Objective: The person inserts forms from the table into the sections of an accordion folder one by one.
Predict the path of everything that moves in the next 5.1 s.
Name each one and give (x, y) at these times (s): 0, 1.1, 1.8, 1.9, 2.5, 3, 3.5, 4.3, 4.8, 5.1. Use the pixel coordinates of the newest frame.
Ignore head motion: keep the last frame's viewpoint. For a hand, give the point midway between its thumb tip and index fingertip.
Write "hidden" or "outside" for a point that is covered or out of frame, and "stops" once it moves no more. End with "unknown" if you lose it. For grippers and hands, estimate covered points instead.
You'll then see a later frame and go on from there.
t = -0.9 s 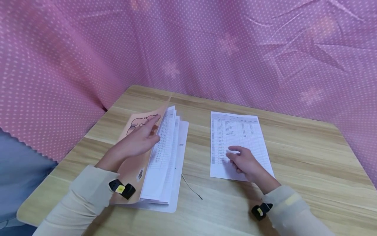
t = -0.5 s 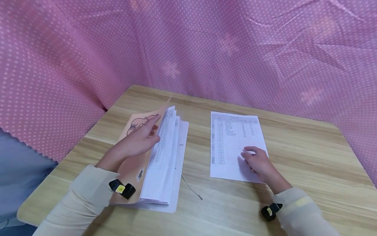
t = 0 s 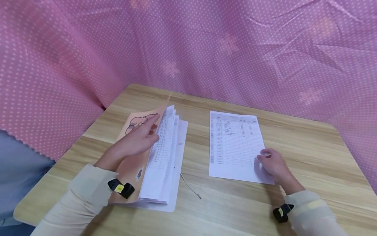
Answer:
white printed form: (238, 144) (238, 145) (240, 145) (240, 144) (231, 141) (223, 145) (214, 150) (200, 150) (193, 150) (189, 150)
right hand: (256, 155) (262, 156) (262, 158) (262, 158) (254, 149) (248, 150) (240, 151) (223, 151) (218, 151) (214, 153)

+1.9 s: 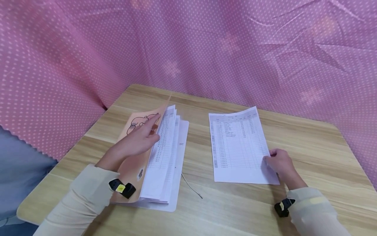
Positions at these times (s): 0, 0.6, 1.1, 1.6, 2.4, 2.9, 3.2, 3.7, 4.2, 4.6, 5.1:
white printed form: (241, 144) (233, 140) (224, 145) (215, 150) (202, 150) (194, 149) (191, 150) (185, 151) (181, 152) (178, 153) (176, 154)
right hand: (263, 158) (256, 149) (249, 150) (241, 151) (225, 151) (219, 151) (215, 153) (210, 153) (205, 155) (195, 160) (183, 160)

